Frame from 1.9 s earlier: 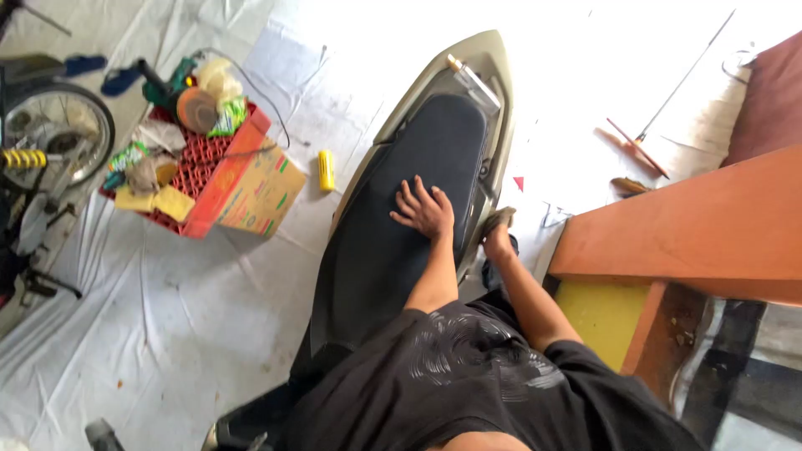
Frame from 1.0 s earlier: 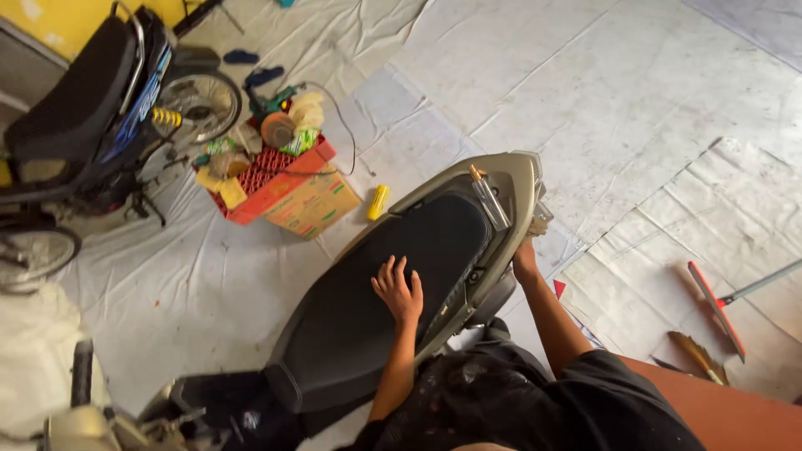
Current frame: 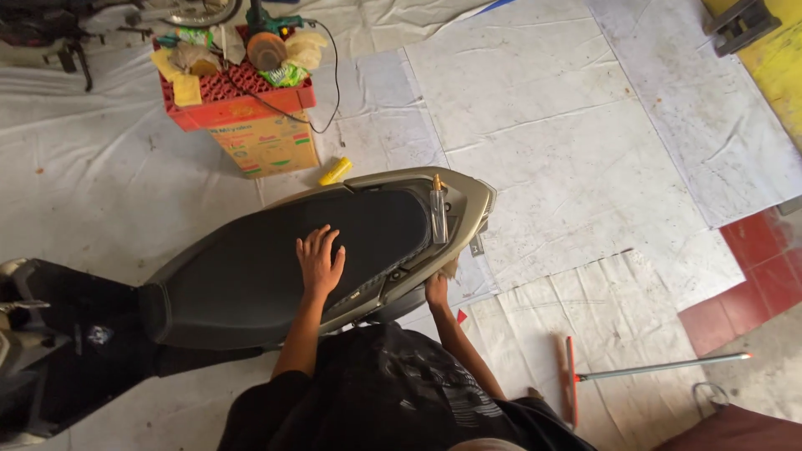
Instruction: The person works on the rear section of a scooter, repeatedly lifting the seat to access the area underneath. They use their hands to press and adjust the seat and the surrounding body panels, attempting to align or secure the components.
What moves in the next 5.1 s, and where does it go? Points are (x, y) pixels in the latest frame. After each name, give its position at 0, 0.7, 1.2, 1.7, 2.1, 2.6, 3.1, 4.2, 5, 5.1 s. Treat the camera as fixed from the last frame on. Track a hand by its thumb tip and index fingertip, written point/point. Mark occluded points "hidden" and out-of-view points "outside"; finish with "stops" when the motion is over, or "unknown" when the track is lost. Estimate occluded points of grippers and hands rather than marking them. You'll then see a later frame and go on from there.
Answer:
brown wiping cloth: (449, 268) (462, 267) (483, 236) (494, 228) (458, 269) (483, 229) (487, 226) (413, 244) (408, 223) (394, 240)
left hand: (342, 246)/(336, 228) (343, 242)/(336, 223) (340, 247)/(333, 231) (345, 248)/(339, 231) (342, 247)/(334, 230) (336, 244)/(330, 226) (341, 244)/(334, 226) (294, 218)/(290, 199) (291, 198)/(284, 182) (288, 180)/(283, 172)
right hand: (433, 264)/(426, 268) (450, 258)/(442, 261) (462, 236)/(463, 234) (472, 230)/(479, 223) (447, 258)/(441, 262) (466, 223)/(466, 220) (469, 221)/(478, 213) (403, 233)/(424, 218) (395, 219)/(402, 209) (377, 242)/(388, 231)

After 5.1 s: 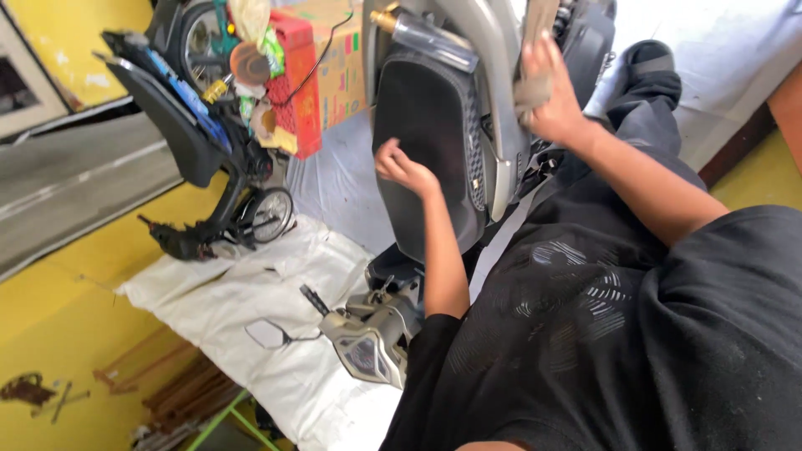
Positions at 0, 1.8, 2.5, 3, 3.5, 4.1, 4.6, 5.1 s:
brown wiping cloth: (535, 63) hidden hidden hidden (532, 63) (546, 165) (484, 260) (463, 181)
left hand: (398, 142)/(391, 138) (388, 87)/(369, 83) (389, 98)/(369, 91) (391, 94)/(370, 89) (383, 90)/(364, 86) (391, 96)/(365, 92) (415, 227)/(406, 201) (398, 284)/(388, 267)

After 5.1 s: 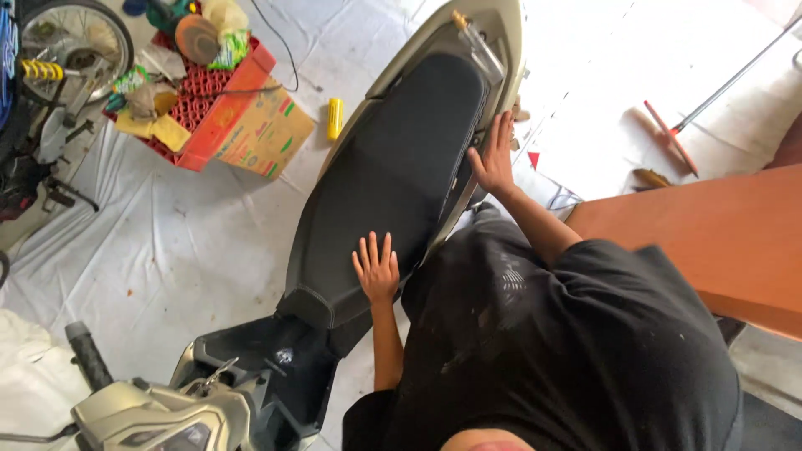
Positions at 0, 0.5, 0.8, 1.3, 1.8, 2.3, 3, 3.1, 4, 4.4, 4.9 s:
brown wiping cloth: (516, 123) (556, 75) (582, 44) (582, 44) (582, 44) (595, 57) (613, 74) (669, 11) (610, 52) (590, 58) (585, 78)
left hand: (394, 257)/(388, 237) (407, 187)/(399, 178) (500, 90)/(498, 81) (539, 103)/(529, 85) (540, 114)/(529, 98) (543, 134)/(540, 116) (546, 143)/(542, 131) (571, 112)/(550, 87) (617, 71)/(591, 80) (578, 115)/(574, 117) (551, 152)/(541, 131)
right hand: (468, 146)/(500, 112) (508, 126)/(528, 90) (526, 109)/(534, 75) (538, 119)/(530, 87) (532, 111)/(534, 77) outside (621, 25)/outside (599, 43)/(572, 30) outside outside (637, 2)/outside

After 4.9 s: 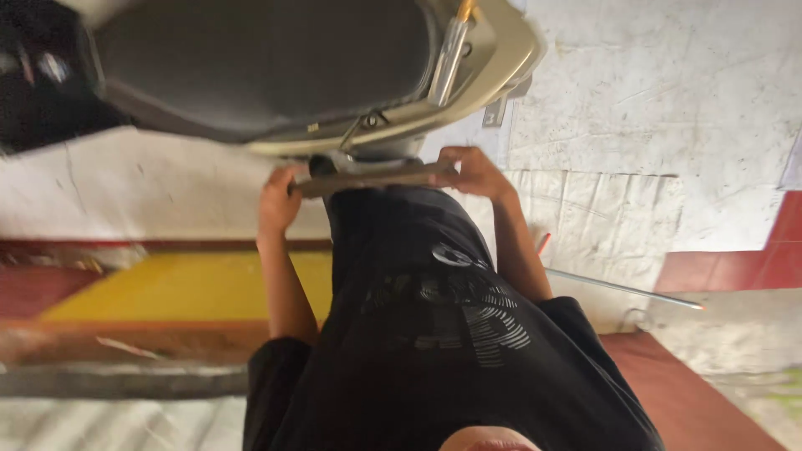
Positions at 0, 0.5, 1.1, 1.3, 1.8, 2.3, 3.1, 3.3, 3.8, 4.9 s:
brown wiping cloth: (372, 179) (365, 129) (369, 115) (369, 108) (347, 122) (315, 135) (343, 136) (333, 133) (345, 171) (375, 139)
left hand: (295, 189)/(304, 167) (291, 139)/(289, 138) (281, 121)/(279, 124) (274, 114)/(258, 107) (280, 122)/(267, 131) (292, 125)/(295, 132) (336, 151)/(320, 145) (309, 153)/(298, 152) (361, 155)/(348, 126) (292, 144)/(300, 157)
right hand: (432, 183)/(444, 177) (424, 102)/(426, 87) (435, 81)/(431, 78) (435, 70)/(440, 81) (396, 93)/(391, 88) (360, 161)/(339, 129) (351, 111)/(350, 106) (374, 116)/(373, 110) (355, 157)/(338, 122) (448, 113)/(439, 114)

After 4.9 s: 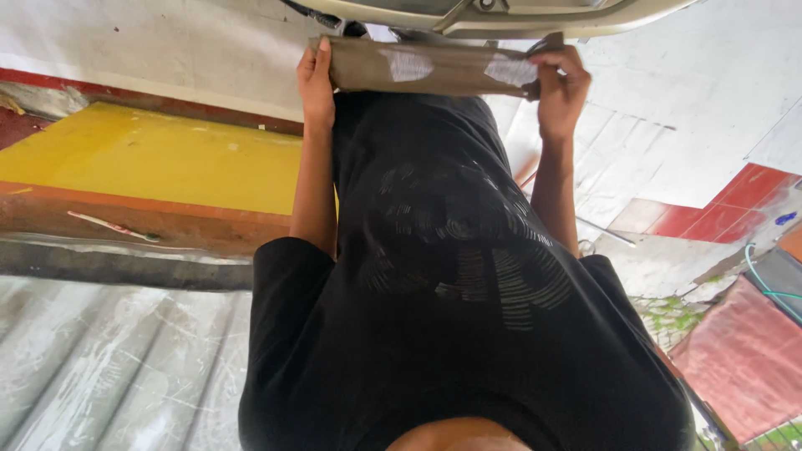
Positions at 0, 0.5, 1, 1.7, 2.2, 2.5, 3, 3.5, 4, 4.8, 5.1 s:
brown wiping cloth: (432, 69) (443, 23) (431, 16) (426, 47) (422, 68) (422, 77) (400, 68) (400, 81) (369, 64) (354, 72) (333, 60)
left hand: (324, 42)/(328, 62) outside/(323, 8) outside (402, 44)/(371, 18) (378, 43)/(333, 29) (392, 63)/(364, 42) (372, 46)/(333, 34) (353, 47)/(312, 61) (326, 31)/(306, 53) (310, 27)/(300, 51) (284, 5)/(281, 20)
right hand: (541, 67)/(533, 65) (570, 2)/(573, 3) (528, 19)/(543, 9) (473, 62)/(479, 22) (467, 98)/(458, 59) (463, 99)/(458, 63) (470, 86)/(474, 65) (495, 89)/(501, 68) (509, 72)/(514, 57) (499, 73)/(504, 79) (507, 70)/(513, 84)

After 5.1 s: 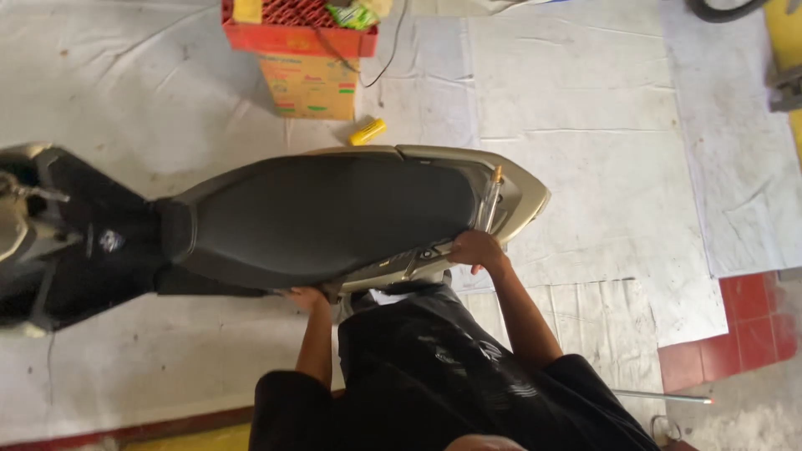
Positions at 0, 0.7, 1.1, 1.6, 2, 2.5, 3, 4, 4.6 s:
brown wiping cloth: (326, 292) (327, 291) (333, 301) (327, 302) (315, 305) (296, 301) (294, 294) (309, 288) (308, 292)
left hand: (283, 273)/(282, 281) (285, 275)/(270, 289) (309, 283)/(286, 291) (301, 274)/(269, 289) (333, 277)/(292, 281) (336, 282)/(283, 269) (335, 276)/(284, 265) (357, 278)/(345, 258) (343, 278)/(331, 267)
right hand: (450, 258)/(459, 264) (450, 259)/(457, 264) (437, 276)/(440, 271) (427, 272)/(438, 272) (415, 261)/(429, 267) (417, 264)/(428, 261) (416, 262)/(425, 254) (411, 256)/(407, 246) (409, 267)/(398, 250)

